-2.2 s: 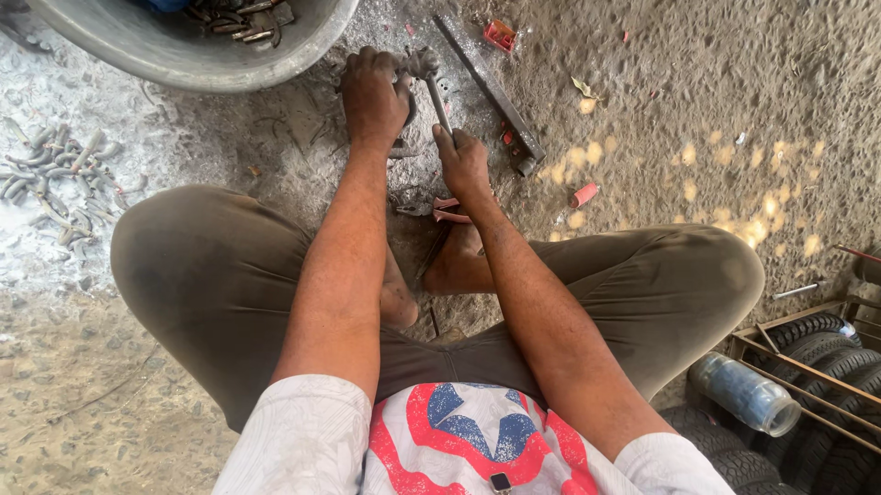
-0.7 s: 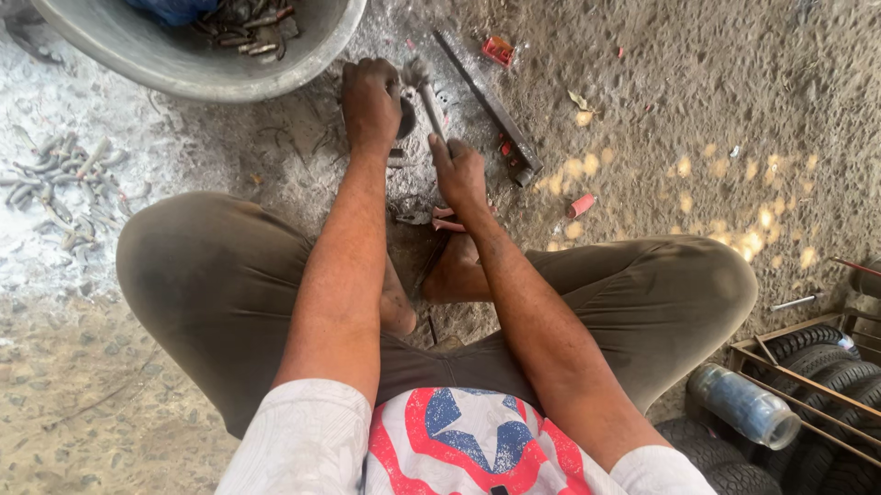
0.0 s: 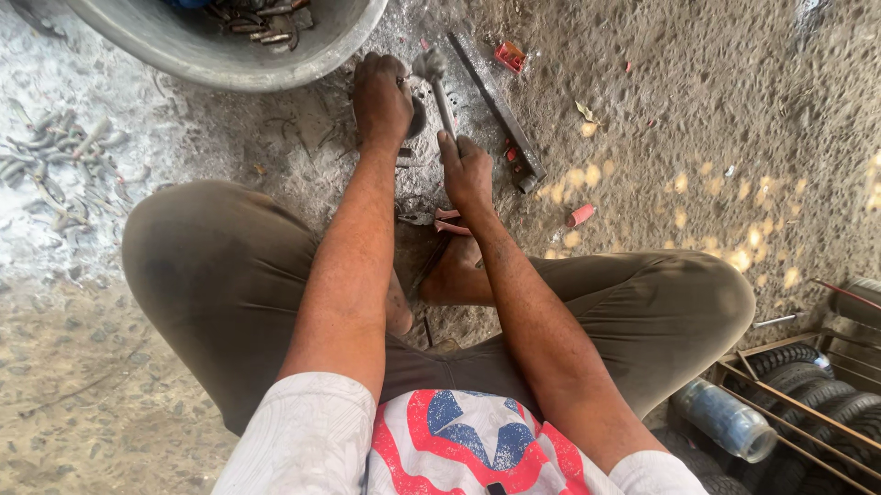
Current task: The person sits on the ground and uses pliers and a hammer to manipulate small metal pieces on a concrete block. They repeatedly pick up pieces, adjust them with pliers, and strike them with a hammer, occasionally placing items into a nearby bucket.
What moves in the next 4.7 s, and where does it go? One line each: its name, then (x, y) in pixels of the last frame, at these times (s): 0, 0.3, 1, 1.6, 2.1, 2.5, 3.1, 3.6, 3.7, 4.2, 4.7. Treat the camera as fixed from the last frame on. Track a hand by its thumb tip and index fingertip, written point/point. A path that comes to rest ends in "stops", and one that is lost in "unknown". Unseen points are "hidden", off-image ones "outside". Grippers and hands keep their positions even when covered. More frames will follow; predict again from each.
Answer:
ball-peen hammer with metal handle: (439, 96) (431, 103) (441, 101) (438, 104) (440, 109) (471, 141) (472, 162) stops
left hand: (412, 74)/(404, 58) (410, 72)/(404, 61) (412, 71)/(408, 59) (421, 84)/(412, 64) (420, 83)/(413, 65) (395, 64)/(397, 40) (480, 24)/outside (513, 93)/(514, 34) (447, 66)/(474, 28) (554, 153)/(582, 113) (432, 61)/(419, 25)
right hand: (436, 117)/(442, 153) (429, 117)/(439, 155) (437, 120)/(442, 156) (434, 122)/(438, 157) (438, 126)/(442, 159) (456, 140)/(466, 149) (735, 71)/(702, 0) (780, 189)/(670, 76) (693, 190)/(662, 73) (553, 104)/(556, 102) (632, 174)/(640, 146)

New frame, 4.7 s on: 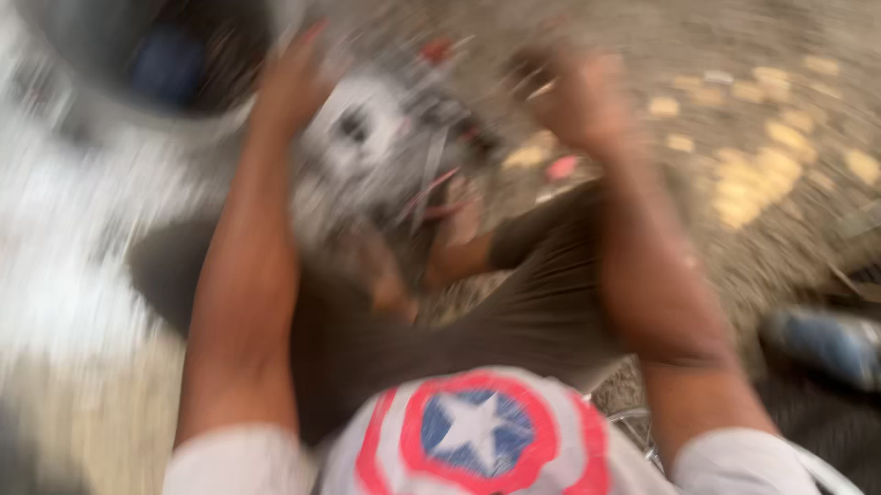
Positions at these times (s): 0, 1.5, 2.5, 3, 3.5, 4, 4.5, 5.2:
left hand: (340, 65)/(324, 44) (392, 148)/(390, 123) (307, 103)/(303, 104) (350, 119)/(344, 115) (348, 160)/(340, 149) (347, 156)/(341, 151) (359, 137)/(362, 129) (362, 132)/(369, 129)

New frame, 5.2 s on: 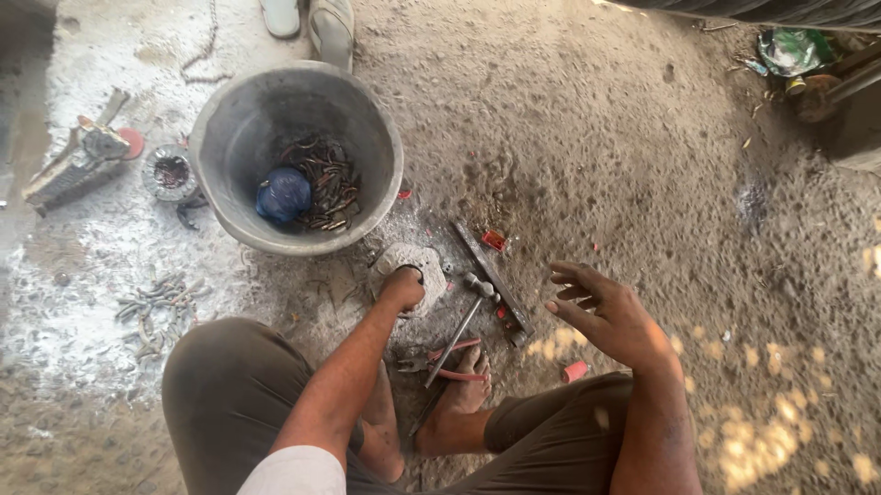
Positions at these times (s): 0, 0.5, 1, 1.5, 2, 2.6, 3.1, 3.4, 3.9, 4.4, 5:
small curved metal piece: hidden hidden hidden hidden hidden (477, 241) (519, 228) (495, 243) (463, 263) (450, 268) (396, 283)
left hand: (414, 290)/(420, 288) (417, 288)/(416, 289) (414, 285)/(415, 294) (415, 289)/(415, 295) (436, 278)/(441, 272) (454, 293)/(477, 259) (428, 252)/(436, 241) (391, 229)/(398, 219) (373, 234)/(379, 225) (381, 245)/(384, 235) (361, 246)/(370, 237)
right hand: (551, 306)/(554, 262) (560, 311)/(561, 269) (557, 307)/(560, 265) (558, 305)/(561, 265) (524, 296)/(529, 260) (489, 230)/(485, 229) (520, 239)/(525, 228) (502, 247)/(510, 231) (459, 261)/(465, 250) (453, 272)/(457, 264) (393, 281)/(398, 278)

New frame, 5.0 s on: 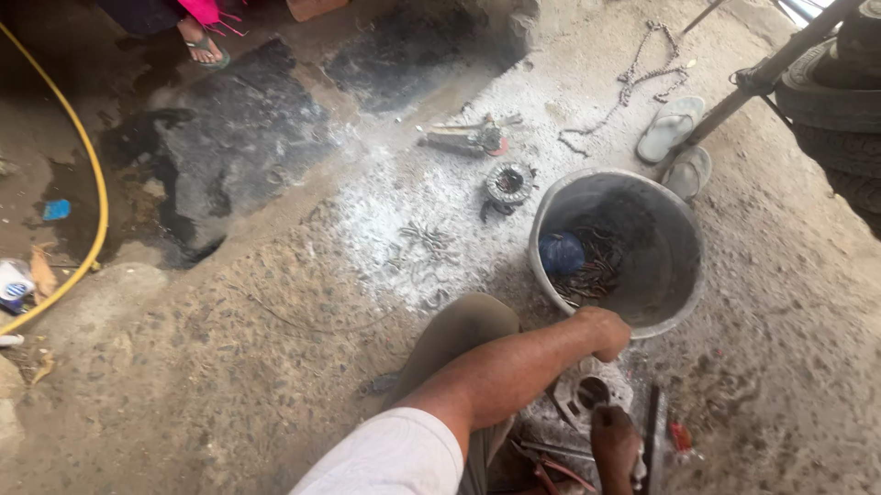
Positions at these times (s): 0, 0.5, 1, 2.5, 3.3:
small curved metal piece: (596, 399) (591, 400) hidden (603, 424) (605, 426)
left hand: (601, 349)/(608, 348) (606, 361)/(613, 359) (608, 358)/(611, 355) (600, 382)/(600, 373) (596, 378)/(597, 377)
right hand: (596, 396)/(600, 397) (600, 398)/(601, 397) (601, 387)/(603, 423) (602, 414)/(609, 417) (608, 414)/(615, 416)

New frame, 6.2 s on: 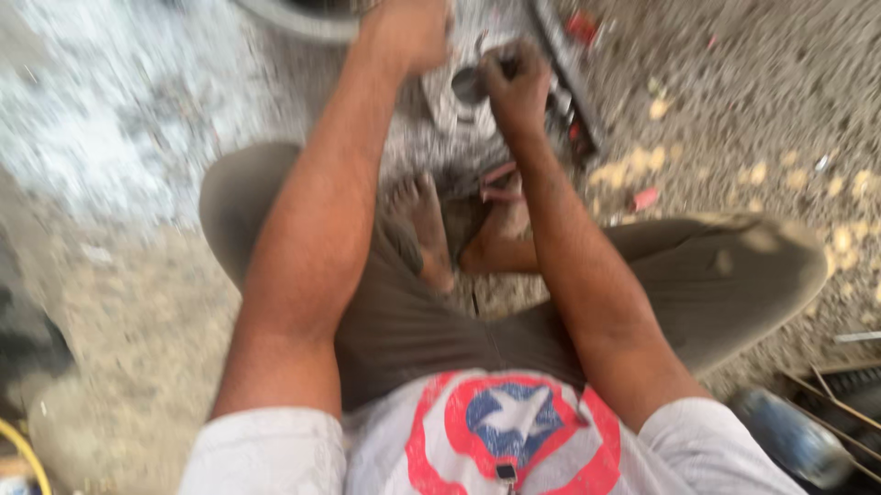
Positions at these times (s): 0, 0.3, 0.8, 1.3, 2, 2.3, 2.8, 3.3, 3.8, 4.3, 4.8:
pliers with red handles: (489, 186) (489, 186) (487, 184) (495, 175) (565, 81) (560, 84) (530, 95) (543, 82) (541, 84) (540, 74) (539, 76)
small curved metal piece: (482, 43) (487, 25) (455, 31) (453, 15) (468, 29) (460, 32) (470, 27) (474, 22) (482, 5) outside outside
right hand: (476, 47)/(485, 47) (475, 32)/(487, 26) (475, 187)/(487, 173) (474, 175)/(495, 168) (527, 97)/(549, 120) (526, 93)/(539, 118) (521, 102)/(530, 103) (521, 96)/(530, 108) (513, 95)/(525, 103) (497, 100)/(505, 116) (498, 100)/(509, 114)

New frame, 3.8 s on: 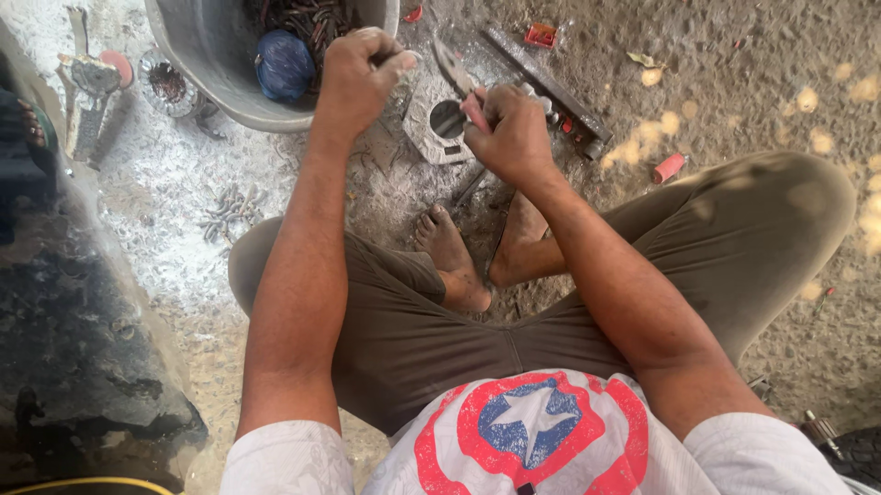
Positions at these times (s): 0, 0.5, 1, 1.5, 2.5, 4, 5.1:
small curved metal piece: (414, 55) (410, 39) (410, 37) (413, 42) (408, 39) (407, 48) (402, 39)
left hand: (411, 61)/(401, 67) (406, 43)/(405, 53) (405, 41)/(399, 54) (412, 48)/(401, 60) (400, 35)/(403, 49) (401, 49)/(401, 56) (396, 37)/(396, 48)
right hand: (471, 116)/(485, 118) (458, 124)/(474, 135) (458, 124)/(476, 132) (457, 125)/(477, 132) (448, 135)/(455, 146) (447, 137)/(452, 148) (455, 122)/(471, 120)

